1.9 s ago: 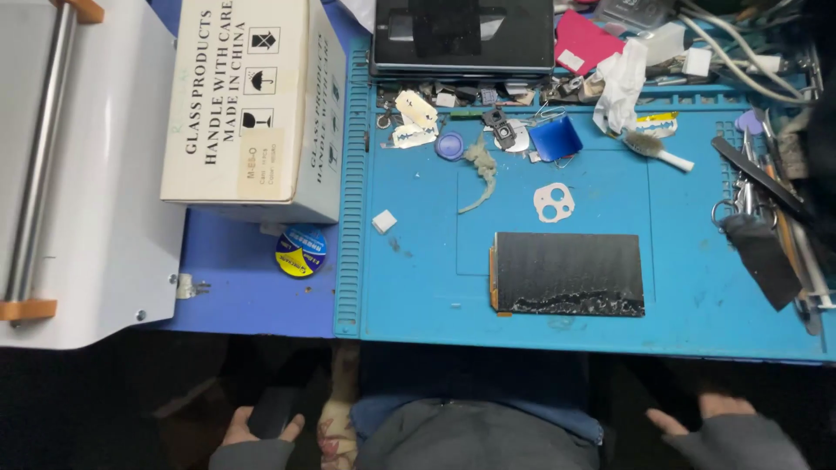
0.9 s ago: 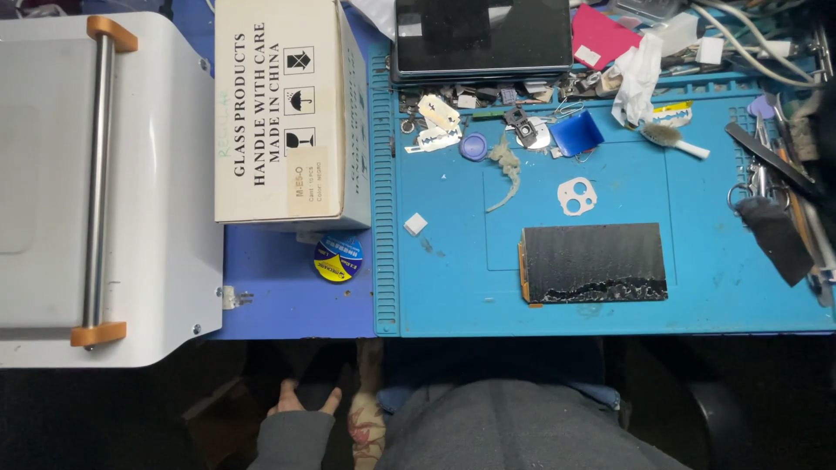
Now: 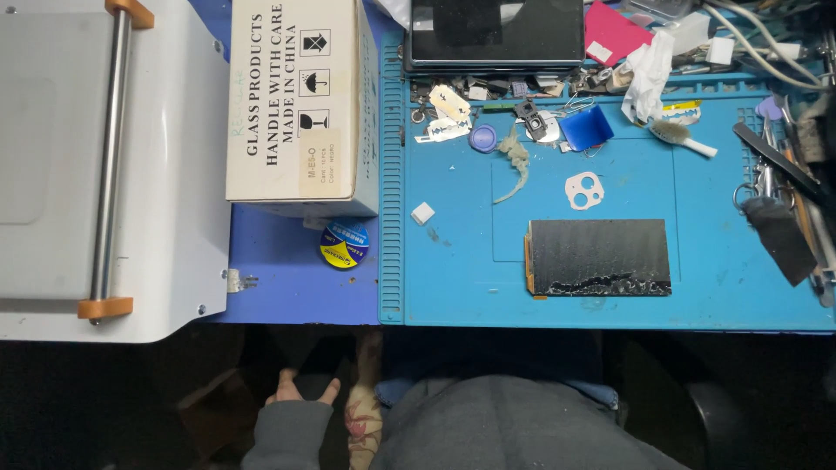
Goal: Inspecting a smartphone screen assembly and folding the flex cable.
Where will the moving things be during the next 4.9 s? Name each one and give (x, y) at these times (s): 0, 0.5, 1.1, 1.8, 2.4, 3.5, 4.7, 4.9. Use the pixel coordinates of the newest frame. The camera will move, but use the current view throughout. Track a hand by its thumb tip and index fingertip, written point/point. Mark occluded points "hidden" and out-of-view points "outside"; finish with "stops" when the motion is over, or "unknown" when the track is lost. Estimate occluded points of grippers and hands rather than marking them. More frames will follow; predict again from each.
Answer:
black smartphone screen assembly with orange flex cable: (598, 257) (598, 257) (598, 257) (598, 257) (615, 262) (630, 213) (586, 234) (585, 232)

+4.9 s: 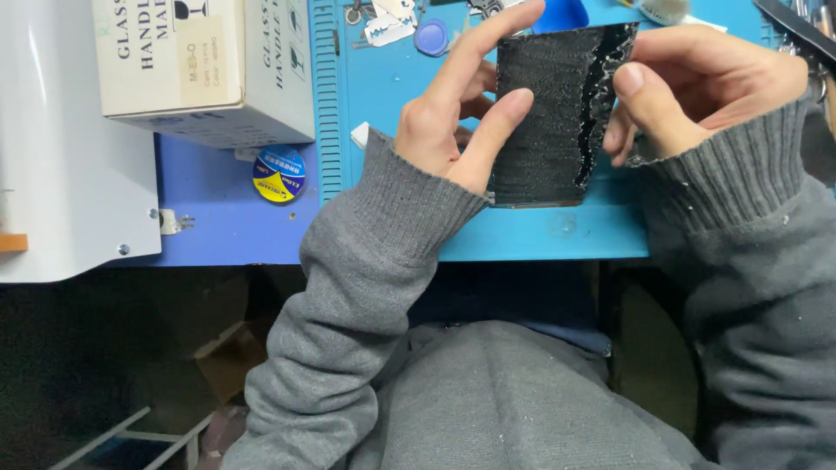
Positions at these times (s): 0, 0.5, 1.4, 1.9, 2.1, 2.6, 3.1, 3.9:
black smartphone screen assembly with orange flex cable: (555, 117) (579, 99) (656, 20) (647, 6) (624, 37) (556, 100) (556, 108) (553, 113)
left hand: (527, 95)/(527, 18) (592, 7)/outside (554, 44)/(556, 84) (537, 26)/(530, 48) (507, 4)/outside (532, 14)/outside (517, 61)/(518, 4) (533, 62)/(530, 35)
right hand: (616, 65)/(605, 51) (644, 53)/(640, 48) (741, 52)/outside (733, 60)/outside (729, 45)/(720, 2) (576, 128)/(590, 107) (578, 139)/(593, 118) (602, 166)/(594, 102)

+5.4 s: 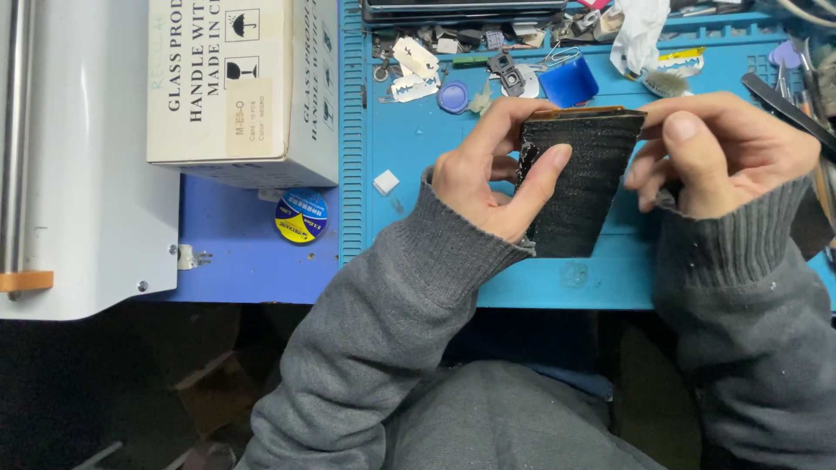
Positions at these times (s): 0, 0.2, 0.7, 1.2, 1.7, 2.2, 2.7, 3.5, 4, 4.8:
left hand: (560, 152)/(552, 120) (559, 153)/(550, 118) (562, 154)/(555, 117) (563, 153)/(553, 118) (559, 156)/(553, 118) (556, 153)/(551, 117) (557, 149)/(553, 114) (675, 99)/(650, 99) (653, 105)/(657, 105) (661, 105)/(657, 102)
right hand: (665, 104)/(645, 113) (647, 101)/(644, 119) (636, 111)/(645, 124) (641, 114)/(649, 120) (635, 116)/(647, 126) (635, 113)/(642, 127) (636, 108)/(641, 126) (624, 133)/(626, 124) (616, 136)/(620, 132) (624, 133)/(625, 128)

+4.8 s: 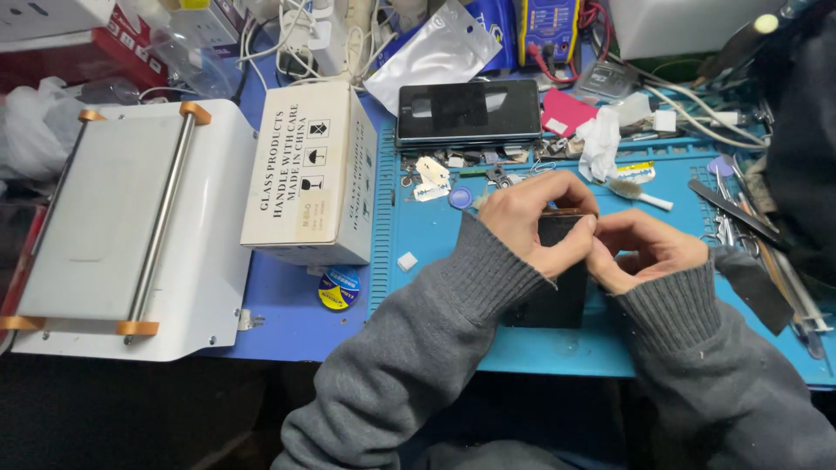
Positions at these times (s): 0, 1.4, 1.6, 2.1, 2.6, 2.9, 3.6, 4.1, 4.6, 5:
left hand: (589, 220)/(588, 218) (586, 220)/(584, 219) (579, 227)/(584, 218) (586, 217)/(575, 222) (597, 222)/(578, 223) (583, 225)/(578, 224) (579, 223)/(575, 225) (586, 223)/(566, 227) stops

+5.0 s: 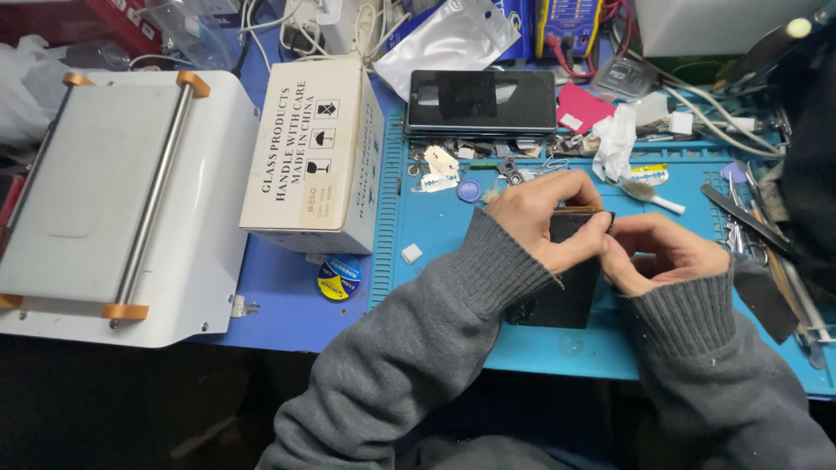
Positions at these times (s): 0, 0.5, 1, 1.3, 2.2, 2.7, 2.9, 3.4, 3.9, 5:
right hand: (601, 238)/(603, 230) (599, 235)/(599, 226) (604, 236)/(604, 228) (601, 239)/(600, 231) (589, 252)/(597, 244) (589, 251)/(601, 251) (590, 253)/(600, 250) (589, 247)/(602, 247) (593, 250)/(602, 247) (591, 247)/(595, 246)

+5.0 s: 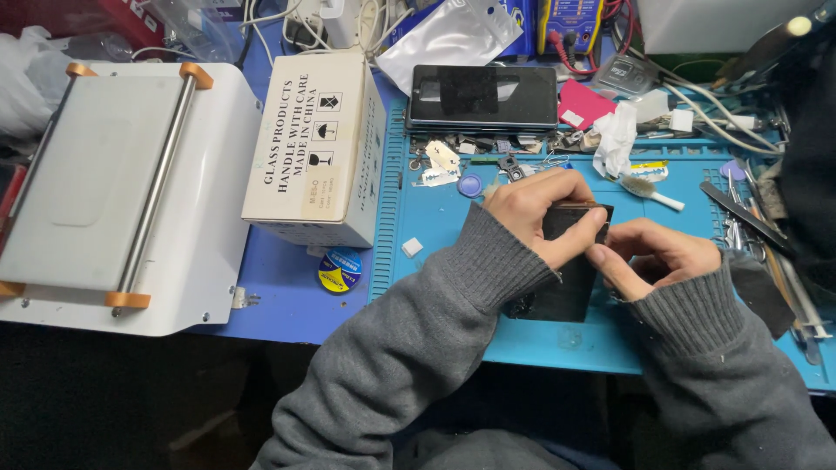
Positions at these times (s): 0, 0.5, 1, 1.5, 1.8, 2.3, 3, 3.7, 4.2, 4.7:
left hand: (598, 212)/(584, 218) (615, 217)/(584, 219) (584, 218)/(581, 217) (596, 224)/(586, 219) (594, 229)/(587, 219) (596, 218)/(582, 217) (605, 215)/(580, 219) (589, 214)/(584, 219) (595, 213)/(578, 218) (575, 207)/(586, 212)

